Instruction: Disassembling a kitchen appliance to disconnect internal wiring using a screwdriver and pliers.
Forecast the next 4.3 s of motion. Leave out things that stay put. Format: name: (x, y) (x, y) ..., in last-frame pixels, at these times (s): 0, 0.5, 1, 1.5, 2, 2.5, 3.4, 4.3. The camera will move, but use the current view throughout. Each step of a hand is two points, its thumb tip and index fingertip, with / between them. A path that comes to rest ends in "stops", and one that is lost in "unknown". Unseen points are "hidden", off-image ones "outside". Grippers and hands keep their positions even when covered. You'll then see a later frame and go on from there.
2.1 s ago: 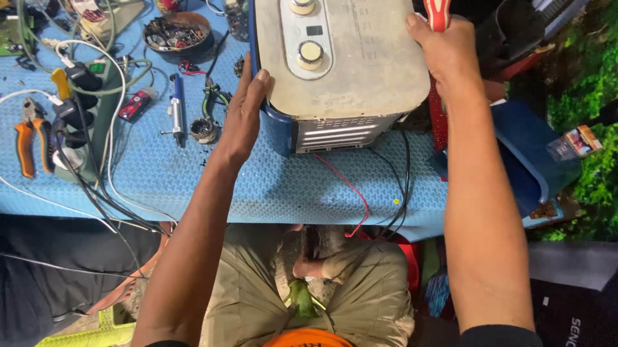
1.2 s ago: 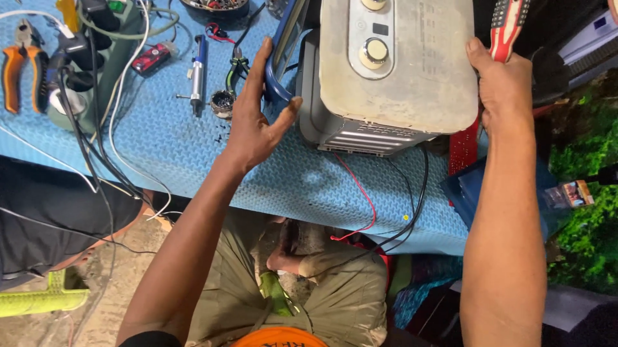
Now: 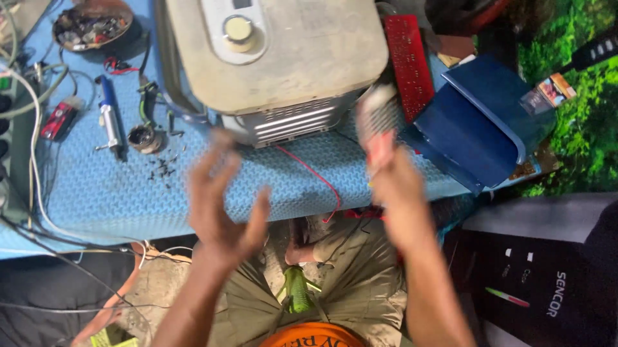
beige and blue air fryer oven: (275, 63) (275, 63) (275, 63) (275, 63) (284, 35) (281, 36) (285, 33) (279, 42)
American flag handle screwdriver: (380, 145) (333, 234) (370, 249) (401, 232) (417, 136) (404, 136) (404, 135) (394, 136)
left hand: (263, 182)/(234, 158) (314, 219)/(306, 190) (372, 229)/(363, 201) (350, 183)/(356, 157) (362, 102)/(359, 54) (324, 87)/(316, 41) (288, 90)/(277, 41) (313, 112)/(299, 56)
right hand: (375, 173)/(376, 171) (338, 250)/(333, 244) (363, 268)/(356, 241) (402, 238)/(393, 221) (415, 155)/(420, 140) (406, 147)/(409, 133) (409, 147)/(406, 133) (404, 149)/(404, 138)

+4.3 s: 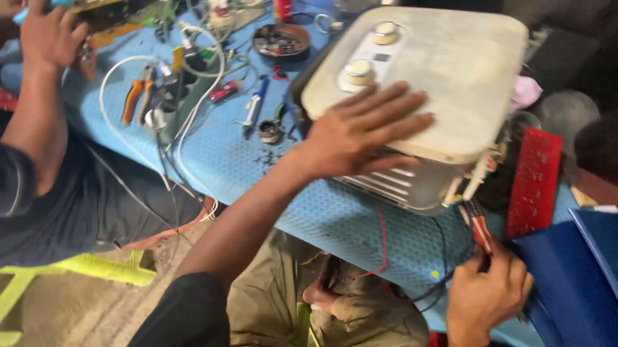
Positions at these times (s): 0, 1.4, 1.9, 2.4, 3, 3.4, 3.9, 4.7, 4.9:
beige and blue air fryer oven: (415, 101) (412, 115) (412, 115) (412, 115) (418, 113) (413, 111) (393, 121) (397, 131) (442, 166)
green and black cutting pliers: (281, 111) (281, 111) (240, 99) (369, 282) (505, 225) (468, 213) (392, 236) (356, 308) (324, 339)
left hand: (414, 169)/(429, 119) (283, 109)/(281, 91) (236, 106)/(235, 107) (344, 279)/(348, 270) (300, 103)/(312, 76) (327, 80)/(339, 54) (301, 67)/(326, 64) (306, 78)/(317, 41) (370, 186)/(374, 126)
right hand: (484, 250)/(490, 240) (487, 246)/(483, 238) (504, 266)/(506, 258) (362, 269)/(365, 238) (446, 217)/(512, 184) (419, 203)/(476, 179) (366, 215)/(424, 211) (340, 299)/(353, 295) (322, 311)/(320, 313)

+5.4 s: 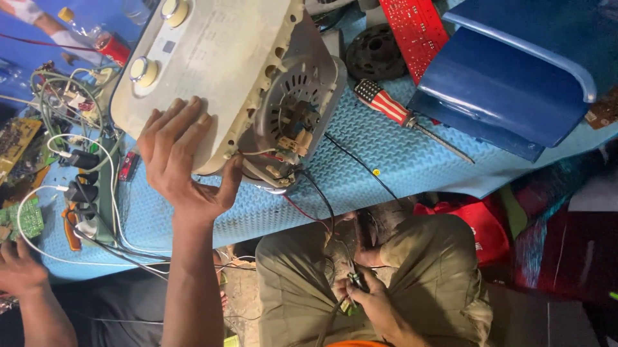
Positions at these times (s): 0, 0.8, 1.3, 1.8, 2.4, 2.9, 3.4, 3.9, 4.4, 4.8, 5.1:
beige and blue air fryer oven: (227, 87) (198, 96) (180, 106) (172, 115) (174, 115) (171, 119) (169, 112) (170, 111) (169, 114) stops
green and black cutting pliers: (352, 287) (318, 161) (294, 143) (288, 137) (282, 136) (280, 123) (311, 107) (305, 107) (294, 107) (307, 94) (329, 65)
left hand: (239, 155)/(211, 121) (231, 157)/(203, 124) (224, 163)/(199, 125) (225, 165)/(196, 126) (228, 166)/(197, 126) (226, 165)/(198, 127) (221, 164)/(196, 127) (223, 165)/(197, 130) (222, 168)/(197, 130) (220, 168)/(198, 129) (227, 165)/(199, 129)
right hand: (347, 284)/(342, 265) (305, 173)/(314, 164) (288, 155)/(316, 157) (277, 152)/(287, 128) (275, 154)/(286, 148) (297, 143)/(288, 118) (301, 119)/(323, 132) (286, 117)/(292, 113) (278, 114)/(283, 109) (292, 104)/(296, 105) (369, 99)/(348, 69)

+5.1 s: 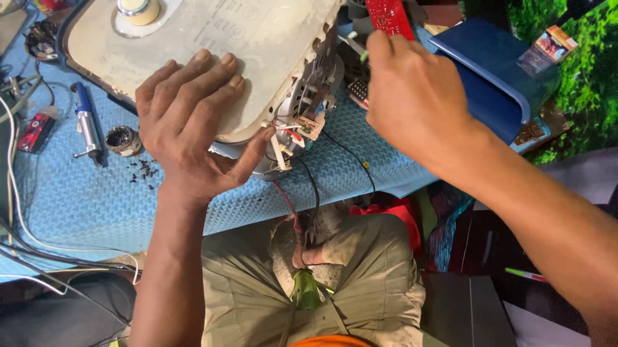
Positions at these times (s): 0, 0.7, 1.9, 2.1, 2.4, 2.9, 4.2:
beige and blue air fryer oven: (208, 63) (224, 59) (218, 62) (217, 62) (223, 68) (221, 72) (235, 65)
green and black cutting pliers: (361, 52) (378, 89) hidden hidden (363, 102) (381, 114) (371, 136)
left hand: (274, 132)/(244, 86) (277, 126)/(251, 88) (258, 138)/(244, 86) (250, 143)/(240, 86) (241, 147)/(237, 86) (246, 148)/(242, 86) (236, 206)/(212, 194)
right hand: (391, 92)/(381, 60) (367, 98)/(375, 104) (395, 107)/(347, 72) (398, 117)/(344, 75) (377, 120)/(368, 97) (388, 137)/(352, 94) (358, 131)/(364, 120)

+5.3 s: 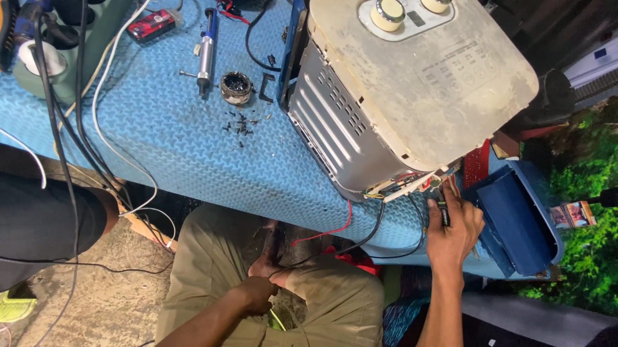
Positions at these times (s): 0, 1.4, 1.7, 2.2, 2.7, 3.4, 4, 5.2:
beige and blue air fryer oven: (406, 96) (406, 96) (406, 96) (406, 96) (406, 96) (406, 96) (406, 96) (422, 91)
American flag handle screwdriver: hidden hidden hidden hidden hidden hidden (448, 184) (547, 146)
green and black cutting pliers: (441, 207) hidden hidden hidden hidden (429, 204) stops
left hand: (266, 304)/(275, 293) (267, 304)/(274, 292) (266, 305)/(274, 292) (266, 303)/(272, 290) (265, 302)/(272, 290) (264, 302)/(272, 290) (265, 300)/(271, 287) outside
right hand: (431, 203)/(445, 184) (435, 205)/(449, 184) (434, 207)/(440, 189) (424, 201)/(424, 189) (422, 200)/(421, 191) (448, 185)/(452, 174) (440, 186)/(454, 167) (535, 136)/(479, 112)

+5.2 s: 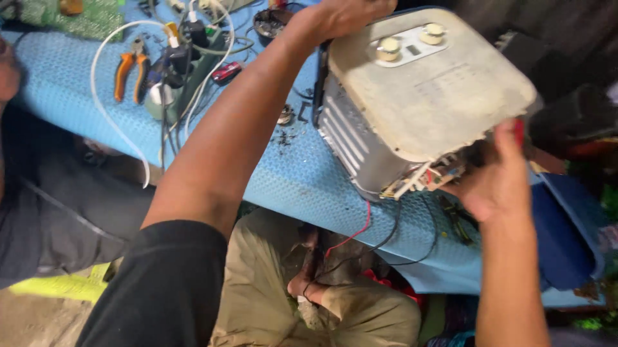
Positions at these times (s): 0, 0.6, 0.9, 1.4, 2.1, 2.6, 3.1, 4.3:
beige and blue air fryer oven: (420, 101) (402, 99) (410, 82) (422, 110) (423, 136) (440, 152) (445, 137) (417, 155)
left hand: (371, 10)/(358, 4) (399, 40)/(369, 41) (379, 25)/(357, 13) (329, 117)/(318, 83) (291, 103)/(320, 88) (329, 108)/(343, 65) (296, 136)/(318, 71) (315, 178)/(311, 133)
right hand: (505, 124)/(473, 114) (493, 88)/(463, 111) (475, 124)/(492, 104) (444, 215)/(513, 149) (425, 251)/(515, 196) (415, 270)/(512, 221) (459, 248)/(482, 212) (415, 234)/(450, 186)

